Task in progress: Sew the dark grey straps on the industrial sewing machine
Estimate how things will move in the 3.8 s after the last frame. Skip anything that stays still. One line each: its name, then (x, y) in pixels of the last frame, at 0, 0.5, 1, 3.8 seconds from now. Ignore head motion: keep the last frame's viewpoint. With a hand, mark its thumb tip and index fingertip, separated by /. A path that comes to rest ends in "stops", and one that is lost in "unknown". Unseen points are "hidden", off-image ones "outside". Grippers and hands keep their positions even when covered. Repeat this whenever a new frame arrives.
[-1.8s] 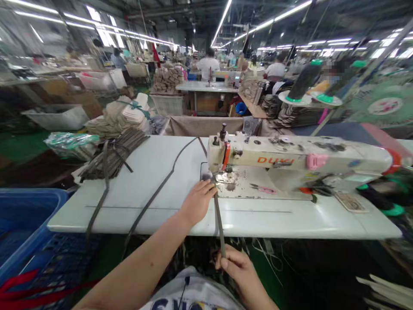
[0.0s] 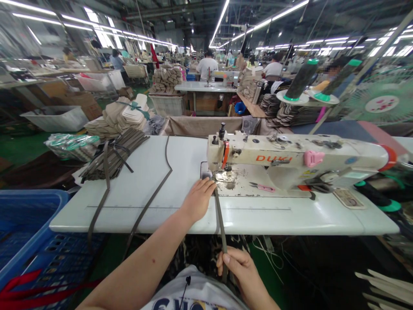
right hand: (222, 253)/(218, 269) (220, 261)/(216, 272) (222, 249)/(217, 260) (224, 245)/(218, 258)

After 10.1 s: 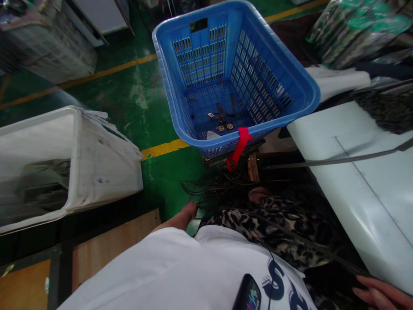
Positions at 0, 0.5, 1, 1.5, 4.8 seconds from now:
long dark grey strap: (303, 244) (296, 236) (260, 208) hidden hidden
blue plastic basket: (226, 86) (226, 86) (226, 86) (220, 94) (225, 78)
left hand: (201, 210)/(199, 208) (206, 203)/(204, 199) (210, 188)/(216, 186) (236, 139)/(234, 134) unknown

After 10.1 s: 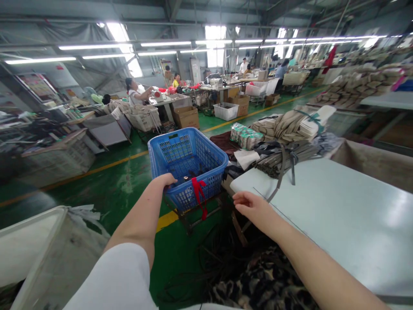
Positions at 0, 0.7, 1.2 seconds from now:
long dark grey strap: hidden (388, 300) (397, 307)
left hand: (181, 179)/(176, 181) (226, 166)/(223, 174) (327, 228)/(337, 227)
right hand: (236, 206)/(233, 199) (324, 308)/outside unknown

